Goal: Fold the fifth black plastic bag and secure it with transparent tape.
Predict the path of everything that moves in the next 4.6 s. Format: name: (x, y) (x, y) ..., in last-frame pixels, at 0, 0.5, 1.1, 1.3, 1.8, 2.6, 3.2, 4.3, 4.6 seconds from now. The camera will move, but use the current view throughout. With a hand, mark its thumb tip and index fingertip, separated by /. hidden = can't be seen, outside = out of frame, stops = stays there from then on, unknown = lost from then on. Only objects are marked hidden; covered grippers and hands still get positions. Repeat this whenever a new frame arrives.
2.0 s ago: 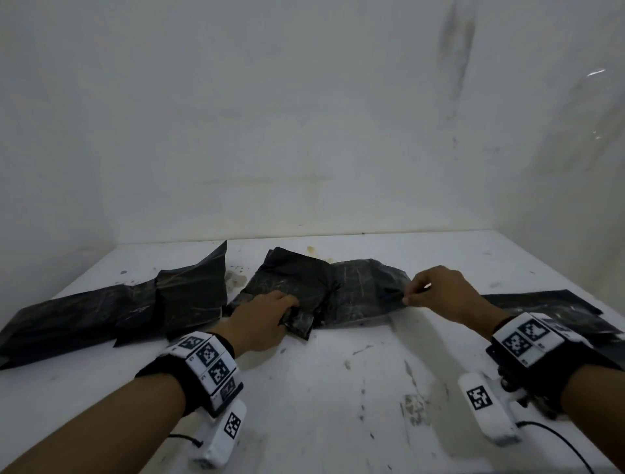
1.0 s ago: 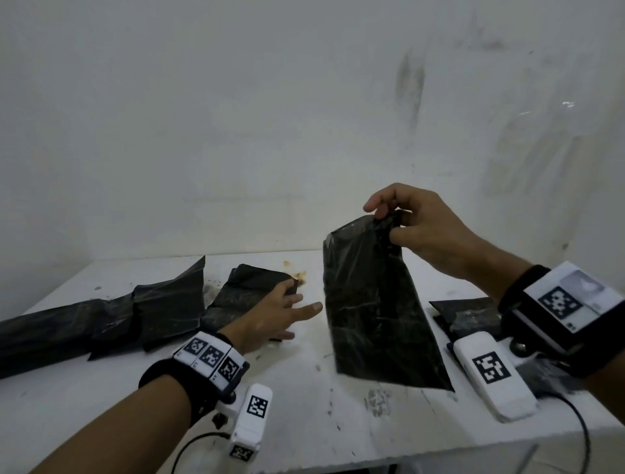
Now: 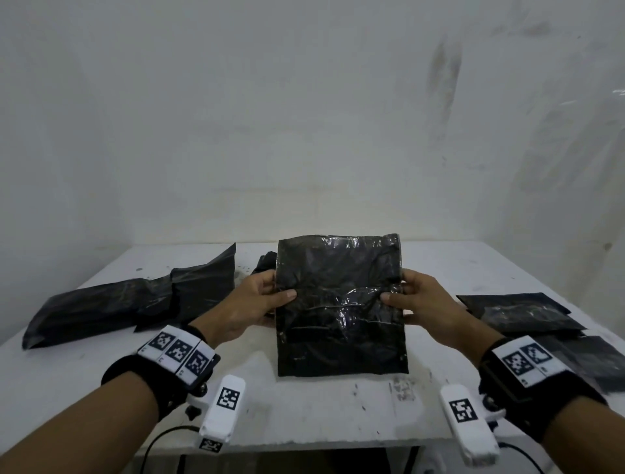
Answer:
glossy black plastic bag: (341, 306) (341, 313) (340, 312) (340, 312) (340, 310) (341, 330) (340, 331) (342, 339) (346, 344)
left hand: (294, 295)/(298, 282) (294, 303)/(291, 290) (284, 289)/(283, 286) (283, 287)/(281, 288) (277, 284)/(280, 284) (284, 300)/(283, 285) (280, 292)/(276, 287) (288, 327)/(291, 297) (289, 333)/(292, 301)
right hand: (382, 298)/(377, 284) (382, 308)/(378, 285) (393, 289)/(388, 284) (393, 288)/(390, 286) (399, 284)/(391, 286) (395, 298)/(393, 286) (398, 294)/(389, 295) stops

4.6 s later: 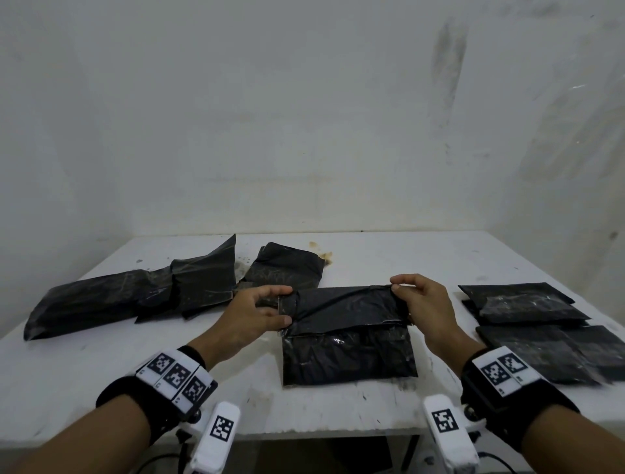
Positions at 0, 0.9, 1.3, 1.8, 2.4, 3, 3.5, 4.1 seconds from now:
glossy black plastic bag: (347, 334) (340, 340) (341, 339) (334, 335) (352, 357) (349, 361) (350, 360) (352, 366)
left hand: (290, 323)/(292, 291) (287, 293)/(286, 288) (282, 297)/(281, 290) (279, 287)/(279, 283) (308, 323)/(312, 311) (302, 341)/(302, 333) (297, 352)/(303, 321) (319, 352)/(320, 322)
right hand: (396, 287)/(391, 282) (383, 286)/(381, 290) (389, 289)/(390, 294) (379, 302)/(385, 286) (396, 323)/(393, 317) (389, 346)/(386, 336) (393, 349)/(384, 323) (395, 347)/(399, 326)

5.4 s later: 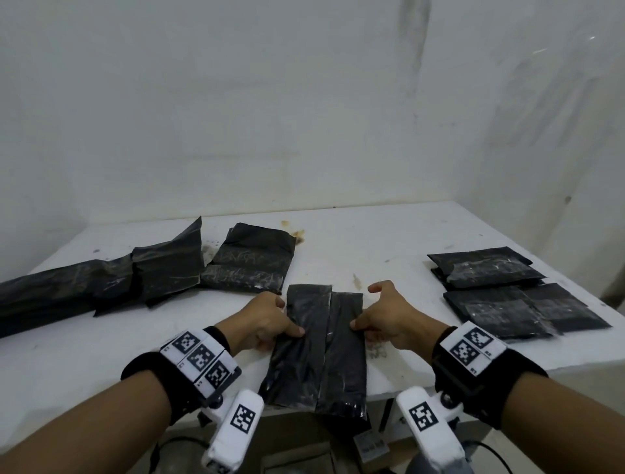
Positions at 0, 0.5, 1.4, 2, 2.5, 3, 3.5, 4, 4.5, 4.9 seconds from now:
glossy black plastic bag: (320, 349) (300, 300) (261, 290) (202, 309) (99, 389) (56, 448) (48, 446) (100, 409) (160, 373) (160, 372)
strip of transparent tape: hidden hidden hidden hidden (202, 464) (193, 473) (204, 441) (206, 372) (162, 360) (172, 355)
left hand: (303, 332)/(292, 309) (274, 288)/(264, 264) (243, 294)/(240, 249) (190, 321)/(181, 264) (74, 408)/(68, 332) (36, 473)/(27, 375) (22, 470)/(18, 370) (82, 427)/(71, 332) (145, 390)/(130, 301) (150, 385)/(136, 296)
right hand: (355, 329)/(366, 291) (335, 276)/(340, 255) (278, 284)/(278, 247) (247, 302)/(262, 268) (218, 473)/(218, 435) outside/(208, 431) (209, 451)/(216, 411) (206, 396)/(209, 311) (177, 397)/(164, 299) (186, 385)/(164, 296)

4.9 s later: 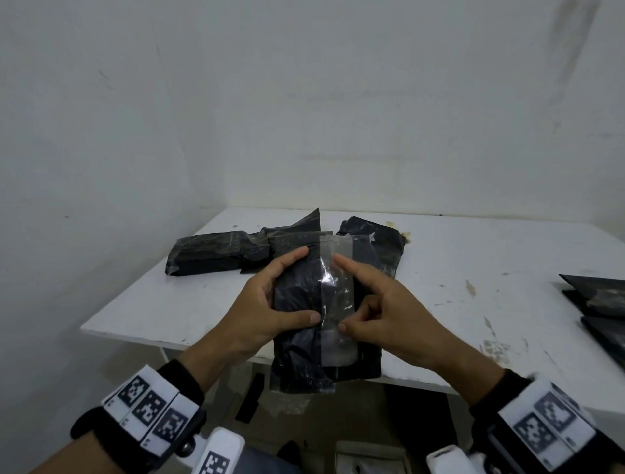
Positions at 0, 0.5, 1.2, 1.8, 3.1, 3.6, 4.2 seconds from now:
glossy black plastic bag: (324, 312) (325, 312) (336, 321) (342, 327) (438, 321) (433, 322) (438, 322)
strip of transparent tape: (338, 299) (341, 297) (349, 311) (356, 320) (454, 321) (443, 324) (436, 328)
left hand: (317, 320)/(309, 252) (321, 318)/(311, 250) (326, 326)/(320, 255) (333, 335)/(324, 262) (452, 350)/(438, 315) (440, 365)/(418, 321) (430, 370)/(418, 326)
right hand: (342, 328)/(334, 254) (338, 328)/(330, 258) (349, 275)/(340, 253) (356, 268)/(358, 255) (469, 307)/(488, 308) (470, 303)/(478, 285) (441, 350)/(432, 317)

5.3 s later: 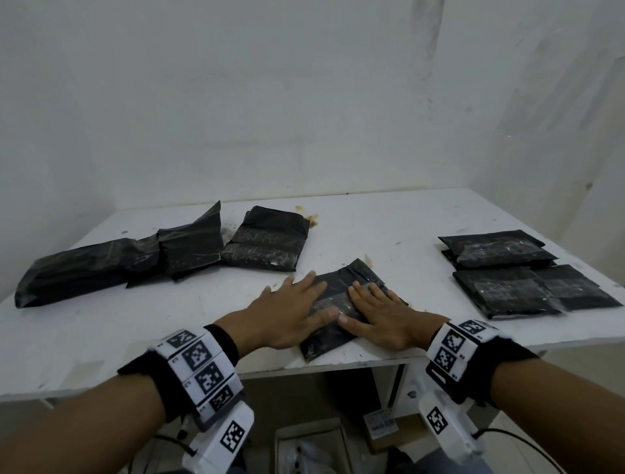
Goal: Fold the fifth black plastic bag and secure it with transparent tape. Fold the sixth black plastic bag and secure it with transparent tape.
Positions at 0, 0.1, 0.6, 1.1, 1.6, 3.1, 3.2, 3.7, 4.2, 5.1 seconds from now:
glossy black plastic bag: (337, 305) (339, 305) (336, 306) (336, 308) (336, 307) (393, 302) (404, 298) (425, 282) (434, 280) (414, 264)
strip of transparent tape: (337, 305) (339, 306) (336, 308) (336, 309) (335, 310) (384, 304) (394, 300) (407, 288) (418, 288) (411, 264)
left hand: (336, 313)/(326, 284) (333, 303)/(322, 271) (332, 311)/(312, 279) (327, 311)/(313, 280) (334, 314)/(314, 281) (364, 312)/(367, 295) (381, 300)/(378, 287) (412, 278)/(400, 263) (431, 284)/(414, 254) (253, 247)/(248, 239)
right hand: (340, 320)/(350, 287) (340, 319)/(349, 288) (343, 310)/(349, 285) (346, 319)/(351, 290) (343, 325)/(342, 290) (411, 336)/(410, 326) (422, 331)/(421, 325) (424, 329)/(418, 311) (424, 339)/(424, 307) (375, 286)/(387, 289)

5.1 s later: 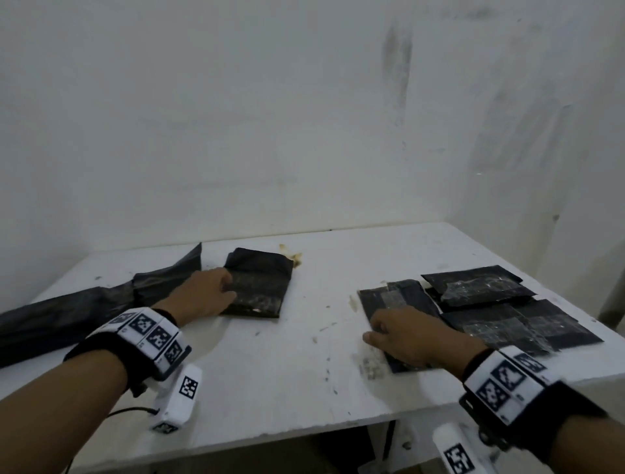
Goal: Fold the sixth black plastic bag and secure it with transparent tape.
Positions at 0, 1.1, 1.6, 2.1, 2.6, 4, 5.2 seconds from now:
black plastic bag with scuffed band: (256, 283) (263, 275) (261, 299) (258, 322) (258, 329) (240, 324) (242, 320)
left hand: (235, 295)/(230, 286) (226, 287)/(214, 276) (223, 308)/(223, 295) (214, 320)/(216, 311) (217, 331)/(214, 311) (195, 330)/(196, 305) (190, 318)/(187, 311)
right hand: (362, 335)/(374, 335) (284, 292)/(290, 280) (294, 320)/(299, 301) (289, 305)/(293, 301) (196, 313)/(215, 290) (273, 294)/(277, 271) (270, 306)/(270, 300)

